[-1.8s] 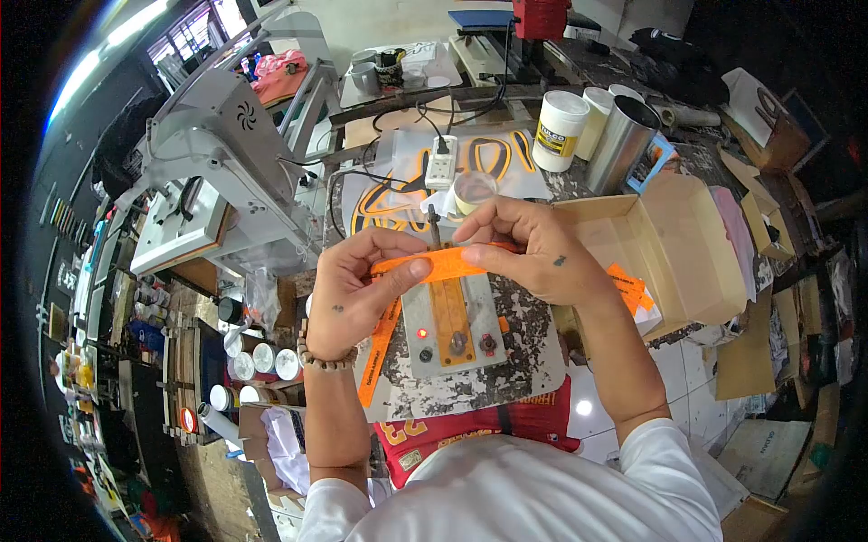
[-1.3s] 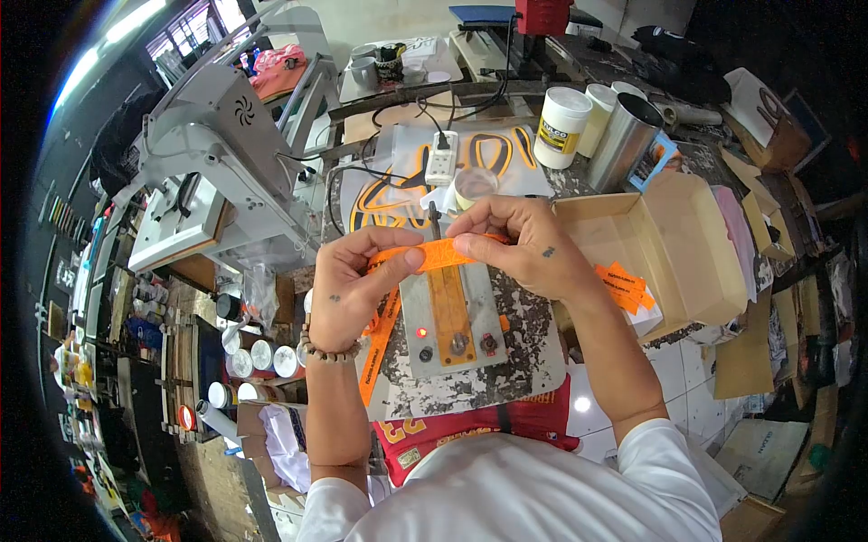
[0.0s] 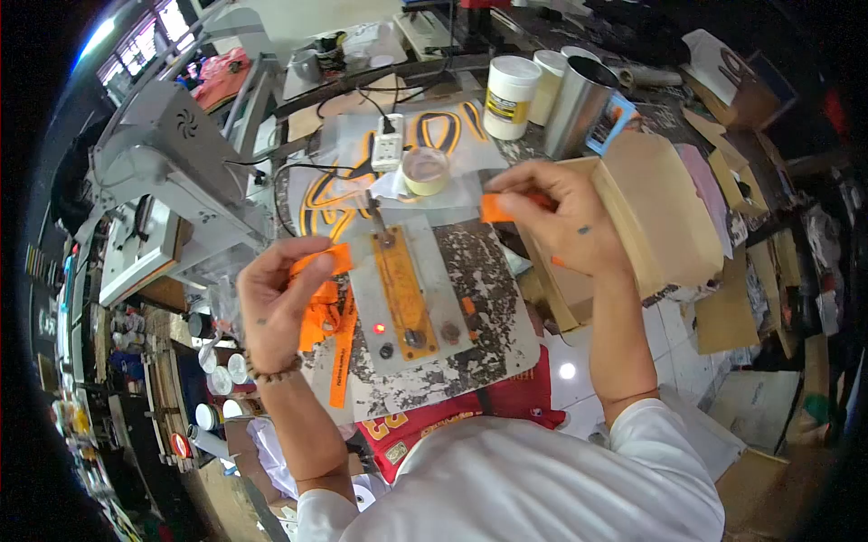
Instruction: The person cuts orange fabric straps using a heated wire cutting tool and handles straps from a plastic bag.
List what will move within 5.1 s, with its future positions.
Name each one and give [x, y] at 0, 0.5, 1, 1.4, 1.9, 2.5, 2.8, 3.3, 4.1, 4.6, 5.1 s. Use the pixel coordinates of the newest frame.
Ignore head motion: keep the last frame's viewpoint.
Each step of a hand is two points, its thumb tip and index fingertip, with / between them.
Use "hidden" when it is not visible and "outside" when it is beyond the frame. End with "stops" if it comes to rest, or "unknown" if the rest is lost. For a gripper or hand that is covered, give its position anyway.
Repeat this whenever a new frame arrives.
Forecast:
orange printed fabric strap: [330, 259] [324, 271] [388, 257] [415, 282] [391, 239] [384, 243] [386, 241] [386, 242] [388, 241] [430, 228] [578, 244]
left hand: [327, 257]/[323, 240] [328, 269]/[319, 242] [365, 271]/[359, 244] [421, 256]/[418, 227] [375, 247]/[365, 231] [353, 241]/[354, 229] [357, 237]/[356, 230] [359, 236]/[358, 231] [363, 237]/[362, 233] [345, 246]/[346, 238] [292, 327]/[287, 319]
right hand: [503, 199]/[493, 189] [520, 207]/[516, 171] [427, 271]/[407, 203] [432, 268]/[413, 168] [385, 261]/[373, 222] [398, 235]/[395, 220] [400, 228]/[396, 219] [400, 229]/[396, 220] [404, 228]/[398, 220] [430, 223]/[426, 213] [582, 238]/[580, 230]

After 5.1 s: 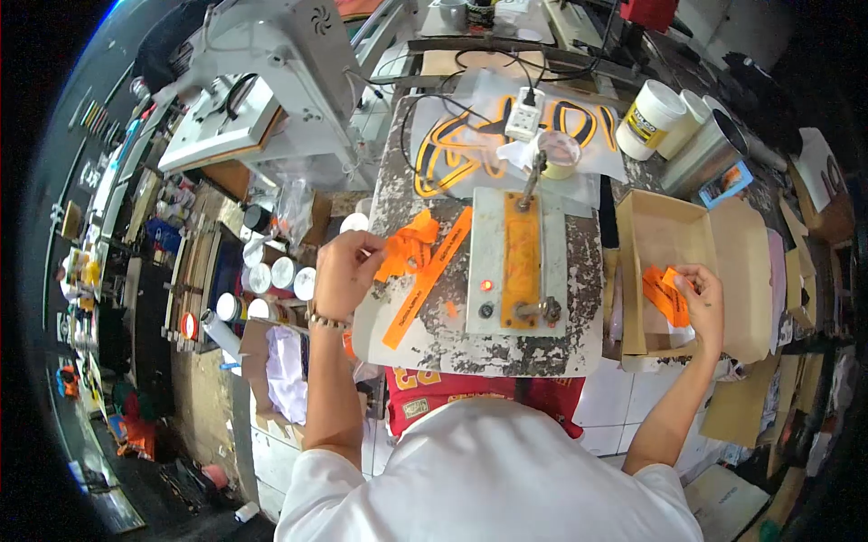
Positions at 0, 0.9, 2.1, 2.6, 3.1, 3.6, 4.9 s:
orange printed fabric strap: [396, 253] [388, 220] [500, 460] [405, 391] [451, 418] [433, 368] [464, 350]
left hand: [379, 252]/[378, 242] [388, 229]/[386, 223] [442, 489]/[469, 486] [377, 397]/[373, 372] [426, 420]/[429, 407] [420, 367]/[420, 358] [381, 328]/[374, 338]
right hand: [676, 276]/[676, 269] [675, 274]/[678, 264] [479, 501]/[496, 471] [561, 409]/[566, 394] [479, 432]/[475, 406] [544, 378]/[542, 368] [544, 376]/[549, 366]

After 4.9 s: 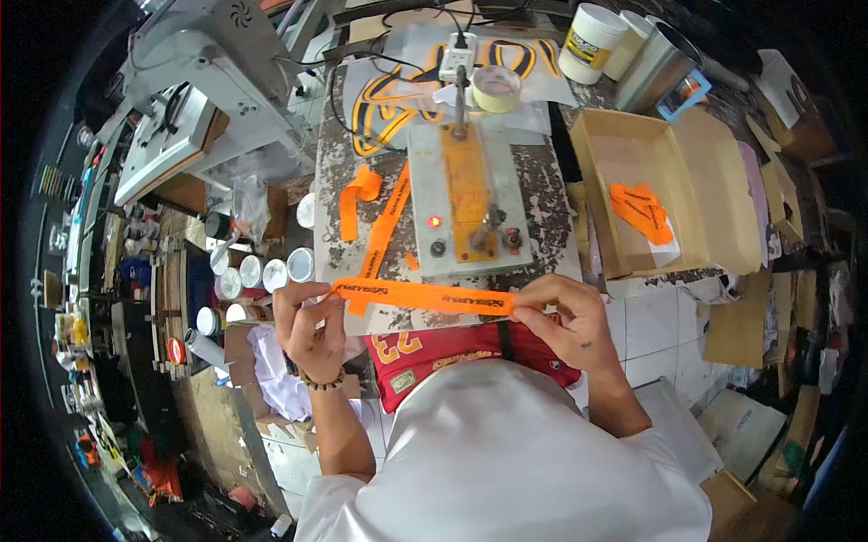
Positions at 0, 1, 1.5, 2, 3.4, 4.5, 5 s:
orange printed fabric strap: [425, 297] [419, 131] [436, 98] [445, 106] [436, 122] [476, 201] [477, 116]
left hand: [337, 293]/[330, 304] [423, 150]/[431, 106] [448, 93]/[445, 80] [445, 99]/[443, 89] [435, 110]/[432, 102] [529, 250]/[512, 194] [472, 124]/[473, 99]
right hand: [519, 311]/[522, 299] [494, 122]/[501, 88] [489, 92]/[487, 82] [490, 97]/[483, 93] [518, 113]/[512, 110] [544, 216]/[546, 118] [532, 128]/[514, 54]

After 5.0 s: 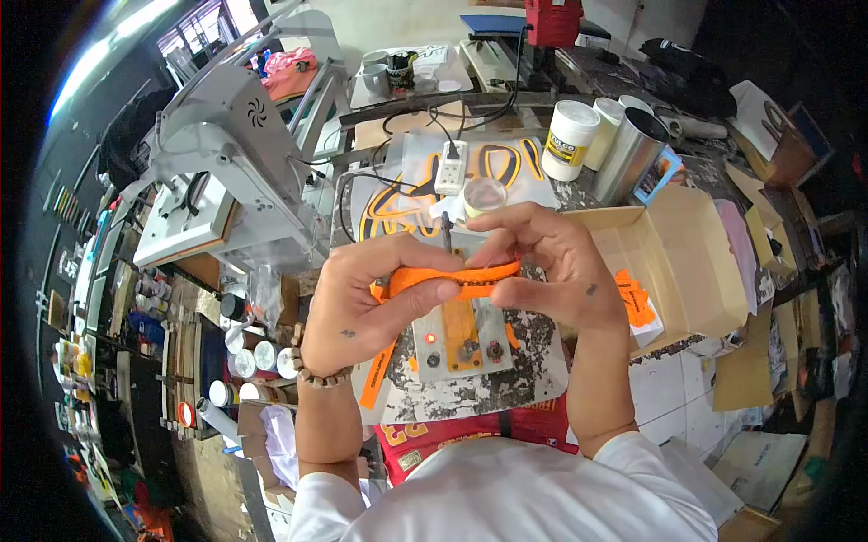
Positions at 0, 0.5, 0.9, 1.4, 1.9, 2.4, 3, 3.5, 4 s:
orange printed fabric strap: [450, 280] [454, 268] [451, 263] [449, 258] [448, 257] [448, 256] [369, 339] [444, 447] [467, 427]
left hand: [447, 285]/[448, 264] [433, 261]/[434, 245] [427, 260]/[428, 245] [428, 254]/[429, 241] [428, 252]/[429, 240] [428, 251]/[428, 242] [370, 333]/[368, 321] [443, 448]/[445, 435] [441, 431]/[439, 419]
right hand: [488, 291]/[477, 223] [483, 257]/[474, 236] [482, 253]/[477, 242] [473, 250]/[467, 240] [474, 246]/[466, 238] [472, 247]/[464, 239] [616, 269]/[609, 259] [600, 413]/[585, 388] [513, 421]/[509, 405]

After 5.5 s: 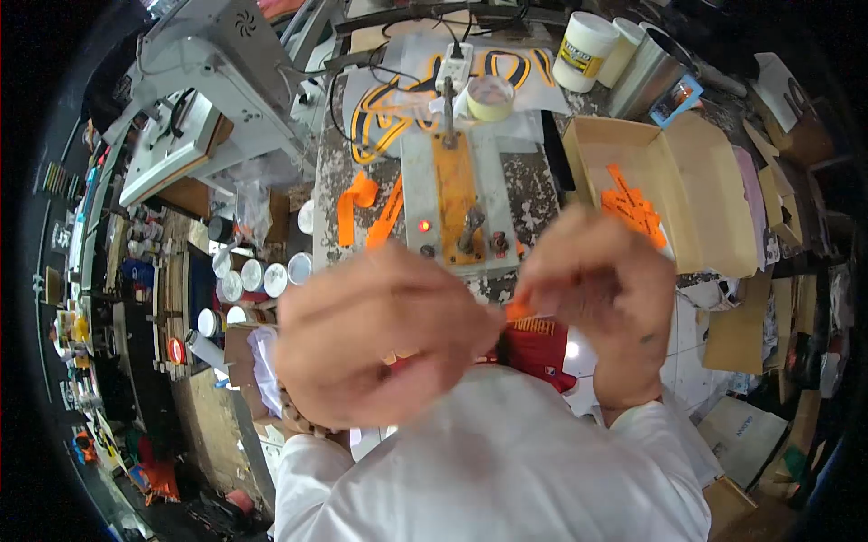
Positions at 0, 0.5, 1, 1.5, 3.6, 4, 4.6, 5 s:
orange printed fabric strap: [515, 310] [459, 126] [461, 123] [458, 121] hidden hidden hidden hidden
orange printed fabric strap: [355, 198] hidden hidden hidden hidden [340, 285] [500, 307] [487, 163]
left hand: [463, 329]/[468, 312] [436, 118]/[432, 105] stops
right hand: [529, 295]/[532, 264] [484, 113]/[475, 105] [476, 111]/[474, 105] [474, 110]/[469, 105] unknown

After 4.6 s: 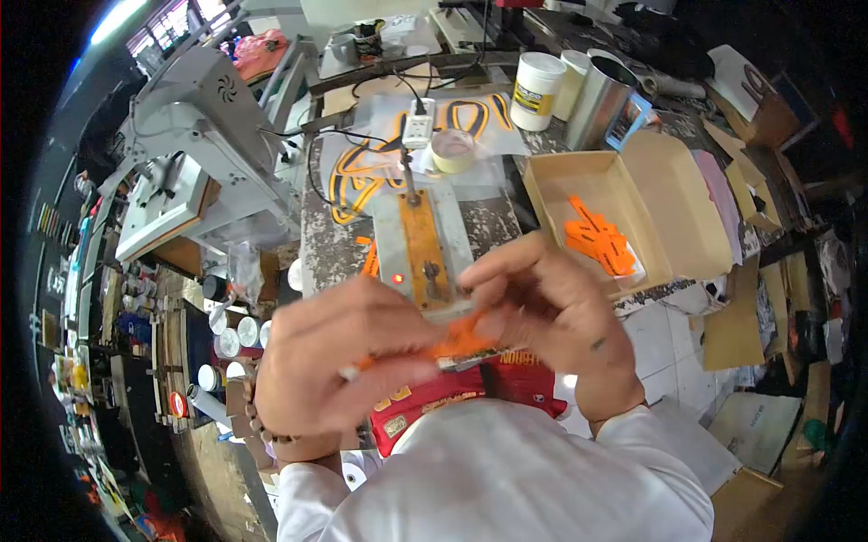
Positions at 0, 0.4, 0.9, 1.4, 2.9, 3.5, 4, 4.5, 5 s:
orange printed fabric strap: [454, 339] [437, 218] [412, 189] [346, 206] [399, 185] [400, 185] [380, 190] [295, 233] [299, 405]
left hand: [436, 371]/[428, 336] [367, 222]/[370, 198] [321, 200]/[318, 179] [324, 231]/[314, 189] [386, 185]/[386, 169] [387, 182]/[388, 170] [379, 189]/[379, 178] [302, 233]/[296, 215] [326, 395]/[317, 376]
right hand: [480, 324]/[468, 268] [503, 206]/[495, 179] [490, 185]/[484, 161] [333, 211]/[328, 196] [424, 173]/[419, 168] [422, 171]/[417, 168] [448, 172]/[442, 169] [598, 231]/[602, 225] [529, 340]/[548, 318]

